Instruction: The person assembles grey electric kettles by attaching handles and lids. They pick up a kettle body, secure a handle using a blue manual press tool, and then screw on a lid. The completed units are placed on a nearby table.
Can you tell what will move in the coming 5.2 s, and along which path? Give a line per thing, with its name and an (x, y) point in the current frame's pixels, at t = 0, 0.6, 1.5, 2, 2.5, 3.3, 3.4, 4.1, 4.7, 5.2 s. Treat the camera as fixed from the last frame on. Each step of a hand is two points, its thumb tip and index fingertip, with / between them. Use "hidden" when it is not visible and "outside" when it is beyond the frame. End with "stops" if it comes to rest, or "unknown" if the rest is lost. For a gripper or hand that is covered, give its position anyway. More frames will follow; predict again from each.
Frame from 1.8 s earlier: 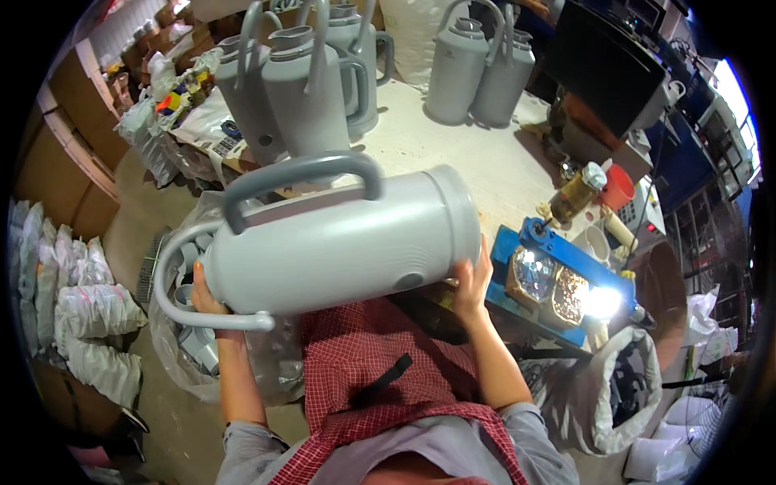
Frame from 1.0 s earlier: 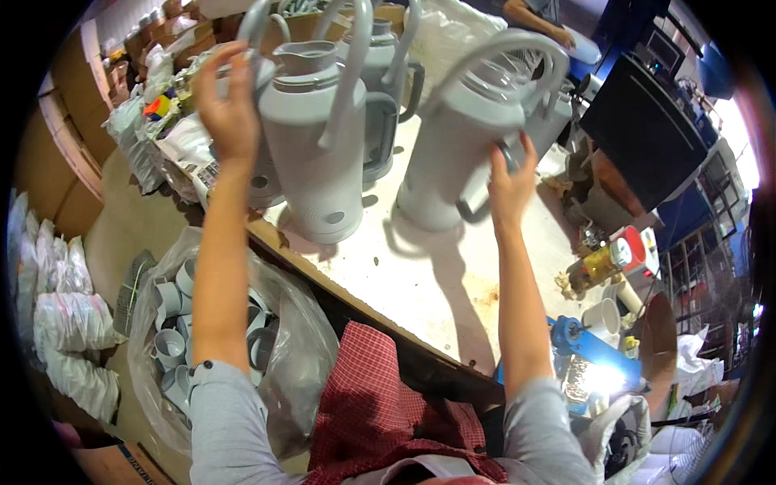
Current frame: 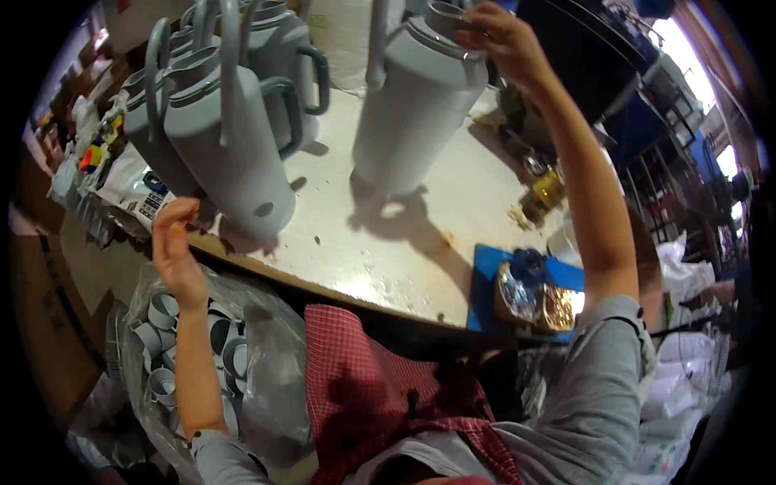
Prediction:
grey kettle body with loop handle: (415, 103) (404, 385) (410, 385) (397, 391) (389, 398) (363, 381) (364, 375) (436, 258) (527, 266) (528, 273)
left hand: (167, 225)/(180, 206) (337, 303)/(377, 252) (355, 346)/(350, 304) (308, 359)/(308, 314) (288, 362)/(279, 322) (223, 341)/(248, 334) (220, 340)/(245, 332) (274, 255)/(291, 244) (486, 258)/(474, 244) (474, 262)/(465, 252)
right hand: (458, 39)/(453, 25) (519, 320)/(519, 310) (550, 262)/(549, 254) (538, 244)/(543, 247) (544, 281)/(548, 273) (566, 272)/(570, 266) (564, 266)/(568, 260) (553, 302)/(556, 285) (608, 309)/(610, 301) (608, 312)/(609, 303)

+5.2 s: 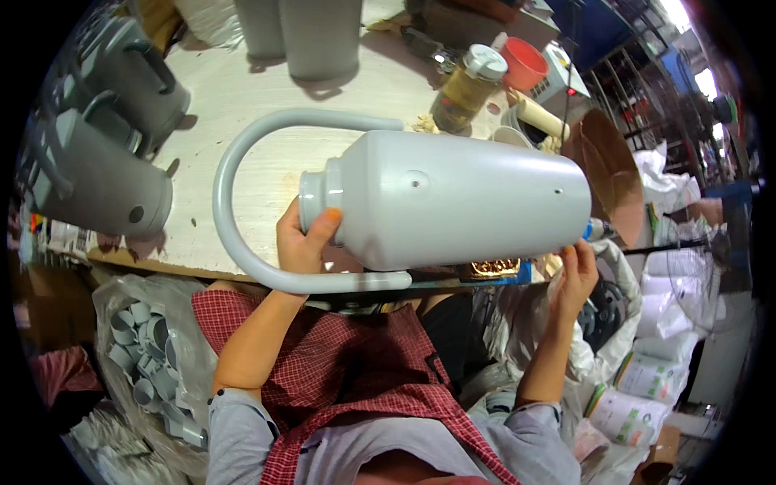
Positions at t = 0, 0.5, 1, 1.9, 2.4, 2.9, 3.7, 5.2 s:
grey kettle body with loop handle: (449, 200) (430, 191) (426, 184) (412, 202) (427, 204) (427, 199) (420, 206) (292, 245)
dark grey side handle: hidden hidden hidden (466, 201) (509, 211) (535, 187) (458, 170) (209, 158)
left hand: (329, 214)/(329, 199) (272, 189)/(286, 178) (271, 187)/(289, 180) (369, 238)/(354, 204) (367, 227)/(352, 199) (372, 229)/(354, 202) (373, 235)/(356, 202) (140, 318)/(160, 292)
right hand: (568, 247)/(569, 234) (589, 288)/(591, 280) (581, 300)/(586, 285) (492, 218)/(468, 192) (456, 137)/(466, 105) (511, 161)/(506, 111) (464, 186)/(432, 151) (492, 233)/(493, 226)

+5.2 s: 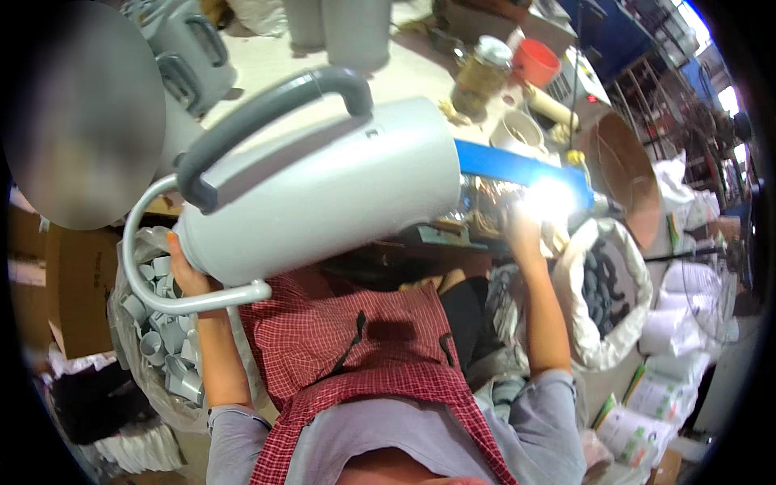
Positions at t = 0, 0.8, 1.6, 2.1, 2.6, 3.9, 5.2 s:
grey kettle body with loop handle: (321, 194) (287, 218) (283, 212) (292, 215) (286, 219) (269, 207) (358, 169)
dark grey side handle: (261, 112) (215, 152) (201, 142) (219, 149) (211, 153) (187, 152) (335, 110)
left hand: (170, 238)/(194, 220) (159, 281)/(174, 259) (158, 287)/(170, 265) (162, 280)/(181, 257) (161, 289)/(178, 265) (163, 292)/(163, 271) (198, 191)/(231, 186)
right hand: (504, 207)/(505, 201) (456, 196)/(459, 188) (422, 117)/(429, 119) (420, 121)/(427, 119) (441, 165)/(442, 145) (461, 121)/(455, 107) (484, 165)/(494, 133)

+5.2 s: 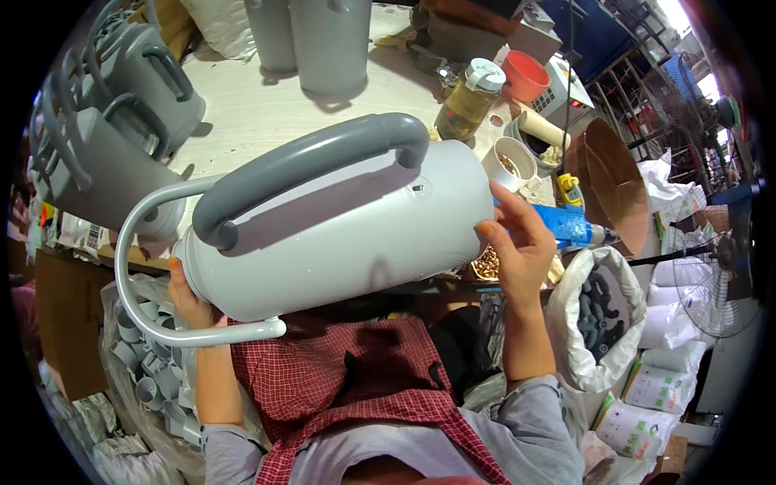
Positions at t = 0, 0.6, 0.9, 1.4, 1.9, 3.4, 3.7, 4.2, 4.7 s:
grey kettle body with loop handle: (339, 236) (332, 231) (335, 238) (336, 251) (331, 252) (197, 281) (231, 290) (287, 330) (243, 336)
dark grey side handle: (309, 155) (305, 138) (287, 137) (241, 130) (230, 144) (91, 243) (119, 241) (189, 280) (145, 261)
round grey screw-on lid: hidden hidden hidden hidden hidden (460, 434) (480, 431) (416, 310) (341, 325)
left hand: (170, 261)/(205, 249) (181, 252)/(210, 245) (174, 245)/(201, 235) (162, 252)/(185, 239) (163, 259)/(183, 248) (132, 353)/(142, 329) (155, 342)/(166, 323) (169, 374)/(180, 354) (156, 397)/(154, 378)
right hand: (479, 223)/(491, 185) (425, 165)/(425, 109) (410, 171)/(395, 136) (404, 174)/(409, 145) (404, 178)/(409, 145) (480, 431)/(481, 427) (492, 437)/(509, 424) (398, 410)/(437, 357) (349, 433)/(340, 406)

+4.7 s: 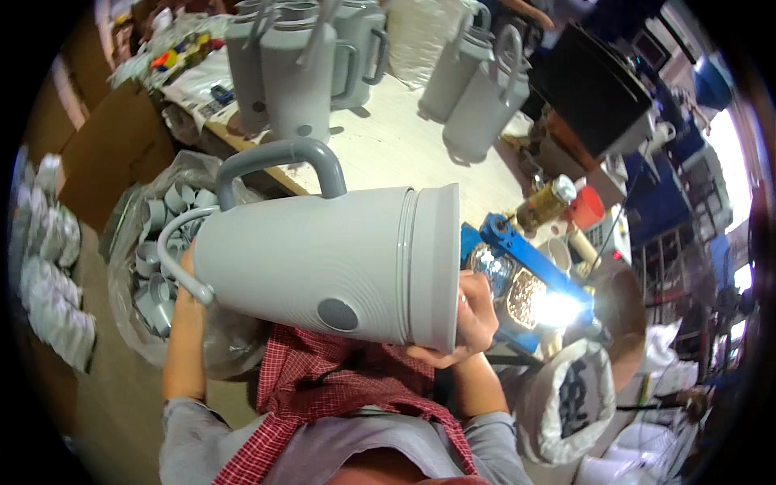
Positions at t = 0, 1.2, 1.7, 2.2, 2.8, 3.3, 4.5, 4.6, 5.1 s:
grey kettle body with loop handle: (309, 261) (407, 109) (375, 59) (358, 56) stops
grey kettle body with loop handle: (485, 112) (485, 112) (485, 112) (485, 112) (385, 194) (334, 300) (335, 307) (336, 307) (319, 302)
dark grey side handle: (279, 153) (445, 148) (397, 74) (372, 62) stops
round grey screw-on lid: (434, 269) (354, 164) (358, 106) (352, 94) hidden hidden hidden hidden hidden
left hand: (193, 246)/(206, 231) (419, 23)/(409, 2) (218, 57)/(217, 56) (229, 109)/(231, 106) (280, 199)/(278, 195) (364, 174)/(380, 190) (346, 220)/(326, 225) (345, 218)/(324, 224) (300, 185)/(276, 202)
right hand: (410, 336)/(448, 286) (437, 128)/(448, 116) (390, 53)/(411, 45) (439, 38)/(453, 15) (531, 84)/(512, 82) (514, 295)/(521, 287) (508, 218)/(508, 215) (508, 218)/(508, 214) (483, 281)/(482, 271)

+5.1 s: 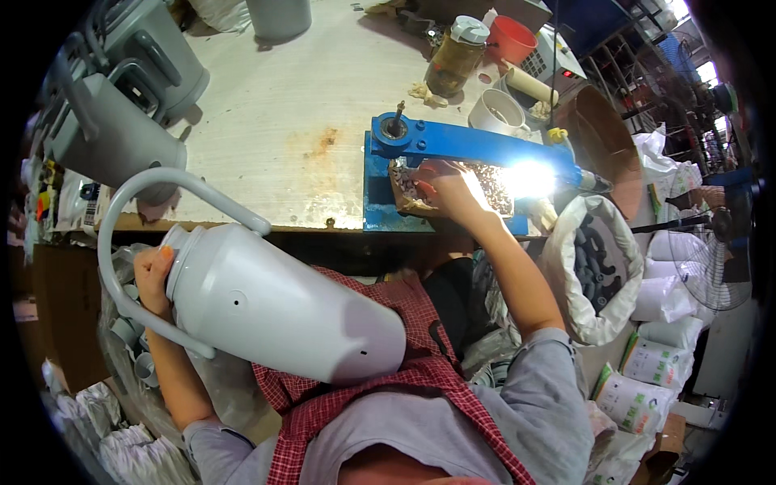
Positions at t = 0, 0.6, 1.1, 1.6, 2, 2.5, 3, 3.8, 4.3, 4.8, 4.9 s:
grey kettle body with loop handle: (281, 306) (263, 257) (266, 229) (390, 153) (439, 156) (440, 162) (388, 141) (420, 147) (443, 151) (439, 145) (438, 143)
dark grey side handle: hidden hidden hidden hidden hidden hidden hidden (644, 253) (524, 105) (439, 93) (435, 91)
left hand: (164, 248)/(163, 276) (132, 286)/(149, 268) (137, 275)/(152, 259) (236, 161)/(259, 161) (336, 157)/(336, 148) (324, 168)/(325, 162) (269, 139)/(283, 135) (293, 139)/(303, 150) (353, 157)/(349, 154) (361, 155)/(354, 146) (361, 154)/(353, 146)
right hand: (425, 188)/(417, 176) (455, 161)/(450, 149) (408, 124)/(408, 99) (523, 181)/(523, 171) (557, 193)/(557, 184) (551, 191)/(551, 181) (594, 248)/(596, 242) (633, 261)/(647, 256) (516, 137)/(523, 71) (448, 111)/(421, 74) (445, 110)/(417, 73)

